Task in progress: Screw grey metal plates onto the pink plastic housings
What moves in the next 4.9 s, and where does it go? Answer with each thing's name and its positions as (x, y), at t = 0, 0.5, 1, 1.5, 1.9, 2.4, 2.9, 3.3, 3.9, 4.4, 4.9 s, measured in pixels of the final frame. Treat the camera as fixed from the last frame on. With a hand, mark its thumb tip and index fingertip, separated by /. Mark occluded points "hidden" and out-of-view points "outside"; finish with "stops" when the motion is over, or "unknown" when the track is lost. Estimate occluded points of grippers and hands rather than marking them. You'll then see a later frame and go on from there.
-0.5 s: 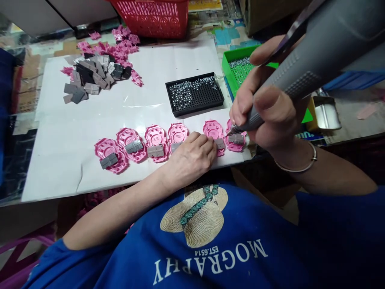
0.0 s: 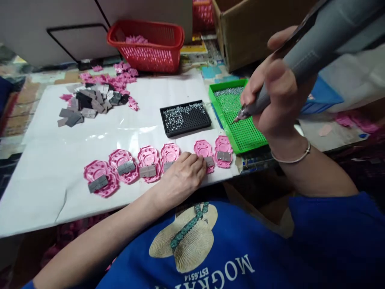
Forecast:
grey electric screwdriver: (313, 52) (297, 26) (289, 30) (291, 31) (294, 27) (266, 88) (255, 109) (253, 111) (255, 113) (260, 100) (313, 11)
right hand: (268, 64)/(272, 46) (256, 55)/(268, 48) (251, 61)/(257, 53) (249, 62)/(257, 56) (249, 58)/(259, 52) (242, 85)/(246, 70) (221, 132)/(225, 109) (217, 134)/(224, 111) (216, 139)/(223, 112) (220, 136)/(222, 111) (259, 49)/(273, 41)

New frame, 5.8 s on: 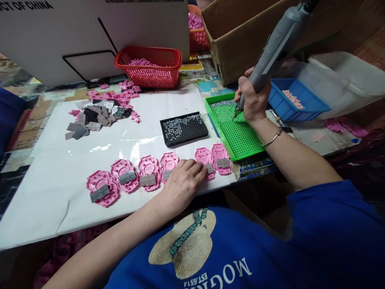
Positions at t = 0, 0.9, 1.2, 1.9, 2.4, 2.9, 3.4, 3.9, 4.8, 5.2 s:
grey electric screwdriver: (272, 53) (271, 53) (267, 58) (271, 54) (273, 54) (259, 105) (246, 132) (247, 134) (274, 49) (277, 54)
right hand: (238, 82)/(245, 73) (240, 72)/(251, 68) (237, 77)/(249, 72) (237, 80)/(248, 73) (238, 78)/(247, 70) (233, 107)/(235, 93) (213, 154)/(219, 130) (207, 163)/(214, 145) (240, 76)/(251, 71) (241, 80)/(255, 74)

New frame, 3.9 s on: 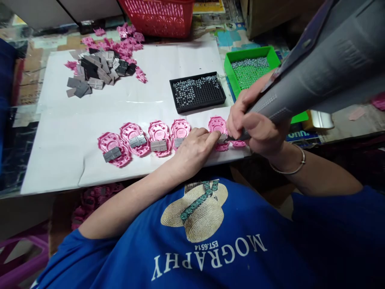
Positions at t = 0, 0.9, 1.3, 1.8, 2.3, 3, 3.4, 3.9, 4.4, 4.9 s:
grey electric screwdriver: (313, 72) outside outside outside outside outside (323, 41) (312, 48) (316, 47) outside
left hand: (213, 142)/(216, 142) (214, 143)/(217, 145) (213, 143)/(215, 147) (213, 144)/(214, 147) (212, 143)/(214, 147) (209, 142)/(217, 137) (212, 142)/(221, 121) (212, 141)/(220, 122) (213, 139)/(218, 122) (220, 148)/(222, 138)
right hand: (237, 120)/(246, 99) (289, 6)/(304, 2) (287, 15)/(307, 8) outside (290, 13)/(304, 14) outside (244, 102)/(250, 71) (232, 109)/(239, 81) (222, 122)/(224, 102) outside

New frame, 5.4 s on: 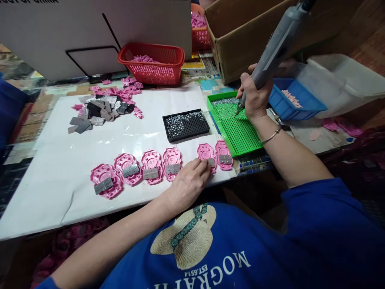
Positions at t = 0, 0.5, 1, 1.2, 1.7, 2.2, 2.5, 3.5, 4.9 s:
grey electric screwdriver: (273, 53) (273, 55) (278, 48) (266, 65) (226, 106) (221, 108) (221, 101) (275, 54) (253, 92)
pink housing with grey plate: (172, 164) (172, 164) (172, 164) (172, 164) (172, 164) (172, 164) (172, 164) (190, 163) (189, 164)
left hand: (206, 176)/(209, 169) (208, 176)/(209, 170) (206, 176)/(210, 168) (206, 179)/(210, 169) (208, 179)/(211, 169) (208, 179)/(211, 170) (207, 177)/(211, 170) (189, 172)/(191, 168) (184, 176)/(189, 170)
right hand: (241, 76)/(252, 69) (243, 74)/(252, 71) (245, 67)/(258, 64) (239, 70)/(249, 64) (192, 139)/(198, 118) (188, 145)/(194, 128) (191, 141)/(194, 124) (244, 74)/(255, 70) (249, 64)/(260, 63)

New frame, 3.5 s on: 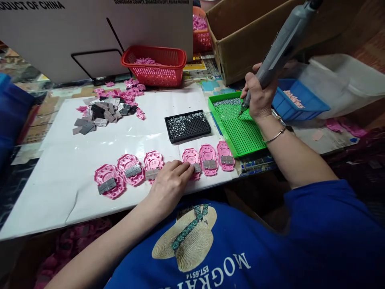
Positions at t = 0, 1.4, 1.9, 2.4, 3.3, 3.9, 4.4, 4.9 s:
grey electric screwdriver: (277, 55) (255, 93) hidden hidden (216, 127) (214, 124) (293, 47) (284, 56)
right hand: (245, 75)/(256, 71) (251, 66)/(262, 64) unknown

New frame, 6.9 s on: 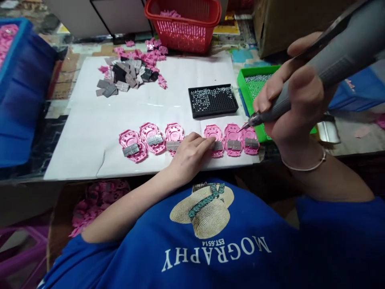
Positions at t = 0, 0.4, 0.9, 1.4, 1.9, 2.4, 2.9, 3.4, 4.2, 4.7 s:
grey electric screwdriver: (322, 68) (289, 84) (281, 88) (316, 64) outside (380, 11) (375, 13) (373, 15) hidden hidden
left hand: (210, 149)/(216, 139) (208, 148)/(215, 133) (208, 148)/(215, 134) (209, 148)/(214, 137) (211, 149)/(215, 148) (211, 149)/(216, 148) (212, 149)/(215, 148) (211, 149)/(215, 148) (219, 144)/(219, 133) (212, 148)/(210, 146)
right hand: (295, 64)/(297, 47) (241, 115)/(246, 92) (238, 118)/(240, 96) (255, 100)/(257, 79) (346, 18)/(356, 22) (321, 37)/(332, 36) (320, 40)/(330, 37) (318, 40)/(335, 37) unknown

